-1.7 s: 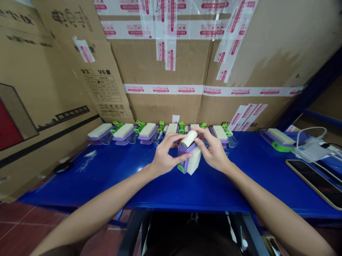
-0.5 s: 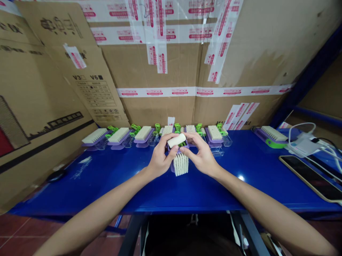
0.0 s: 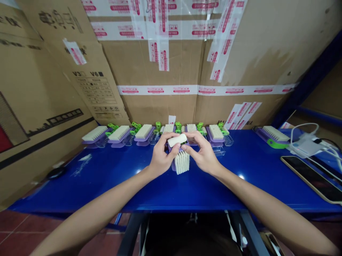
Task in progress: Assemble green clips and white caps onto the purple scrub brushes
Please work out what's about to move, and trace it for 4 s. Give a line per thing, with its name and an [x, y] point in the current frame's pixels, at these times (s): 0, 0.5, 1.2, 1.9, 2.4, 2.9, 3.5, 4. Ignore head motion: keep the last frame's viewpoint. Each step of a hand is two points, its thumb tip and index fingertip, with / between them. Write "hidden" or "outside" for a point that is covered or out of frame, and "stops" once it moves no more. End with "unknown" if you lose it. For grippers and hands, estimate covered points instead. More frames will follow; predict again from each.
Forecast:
left hand: [179, 144]/[178, 136] [178, 144]/[179, 137] [180, 144]/[180, 137] [179, 143]/[178, 135] [171, 139]/[176, 137] [178, 148]/[177, 137] stops

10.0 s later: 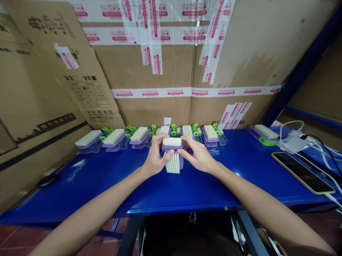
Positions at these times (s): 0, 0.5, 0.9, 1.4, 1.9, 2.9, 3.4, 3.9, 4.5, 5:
clear plastic cover: [213, 151] [213, 151] [213, 151] [213, 151] [208, 153] [196, 156] [196, 155] [193, 155] [193, 153] [194, 149]
left hand: [173, 150]/[167, 137] [174, 151]/[170, 139] [175, 151]/[170, 140] [174, 150]/[170, 140] [174, 150]/[170, 140] [176, 159]/[172, 137] [183, 162]/[173, 134] [183, 162]/[173, 131] [181, 160]/[169, 130] [179, 156]/[168, 131]
right hand: [178, 151]/[177, 142] [178, 151]/[178, 142] [180, 152]/[182, 144] [196, 139]/[198, 142] [206, 147]/[203, 149] [190, 151]/[189, 153] [188, 151]/[182, 149] [192, 151]/[183, 151] [189, 157]/[183, 152] [189, 151]/[184, 149]

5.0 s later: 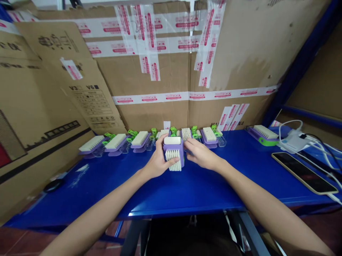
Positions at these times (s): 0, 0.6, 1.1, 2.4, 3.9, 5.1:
clear plastic cover: [189, 151] [185, 135] [188, 136] [187, 138] [180, 138] [177, 141]
left hand: [177, 159]/[166, 135] [177, 158]/[166, 135] [179, 159]/[169, 135] [180, 161]/[172, 137] [176, 159]/[174, 141] [169, 152]/[167, 133]
right hand: [187, 153]/[183, 152] [191, 137]/[185, 132] [196, 128]/[191, 134] [197, 128]/[189, 136] [189, 138]/[189, 139] [183, 146]/[179, 134]

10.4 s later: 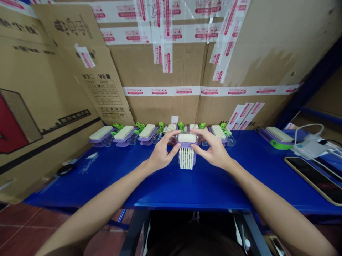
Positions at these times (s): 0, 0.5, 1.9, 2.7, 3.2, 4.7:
left hand: [179, 145]/[180, 132] [179, 145]/[180, 132] [179, 145]/[179, 133] [179, 145]/[179, 133] [179, 145]/[179, 132] [182, 152]/[179, 132]
right hand: [192, 145]/[189, 131] [192, 146]/[189, 131] [192, 146]/[187, 132] [192, 146]/[187, 133] [192, 146]/[188, 132] [187, 156]/[190, 127]

